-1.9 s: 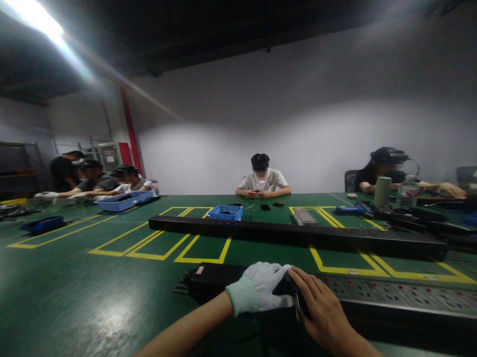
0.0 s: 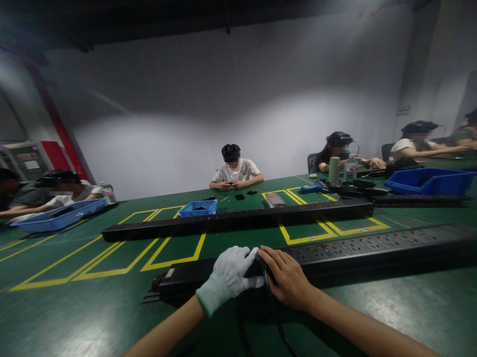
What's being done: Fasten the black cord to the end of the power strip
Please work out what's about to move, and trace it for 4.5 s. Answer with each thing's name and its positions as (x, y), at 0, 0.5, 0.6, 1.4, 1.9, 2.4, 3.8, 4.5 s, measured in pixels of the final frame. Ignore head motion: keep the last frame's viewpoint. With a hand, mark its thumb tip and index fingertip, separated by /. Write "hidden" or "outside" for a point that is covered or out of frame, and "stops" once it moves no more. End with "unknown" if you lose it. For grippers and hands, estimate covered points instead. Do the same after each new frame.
black power cord with plug: (265, 276) (266, 276) (266, 276) (269, 272) (270, 269) (249, 270) (244, 278) (243, 280)
left hand: (264, 281)/(256, 252) (262, 280)/(257, 253) (263, 280)/(258, 255) (264, 281)/(257, 256) (263, 281)/(255, 256) (262, 279)/(252, 262) (241, 281)/(237, 253) (241, 283)/(237, 253)
right hand: (271, 271)/(257, 252) (269, 271)/(257, 251) (268, 271)/(257, 252) (267, 257)/(260, 250) (269, 255)/(259, 247) (250, 256)/(237, 247) (248, 273)/(239, 255) (248, 276)/(239, 254)

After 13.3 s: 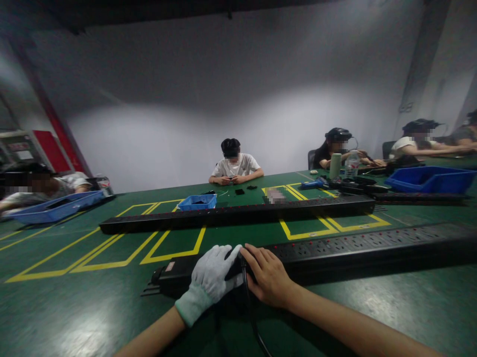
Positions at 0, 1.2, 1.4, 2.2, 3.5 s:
black power cord with plug: (245, 276) (244, 276) (245, 276) (245, 275) (235, 261)
right hand: (249, 274)/(240, 250) (249, 274)/(240, 250) (249, 274)/(239, 250) (247, 268)/(239, 251) (227, 248)/(226, 242)

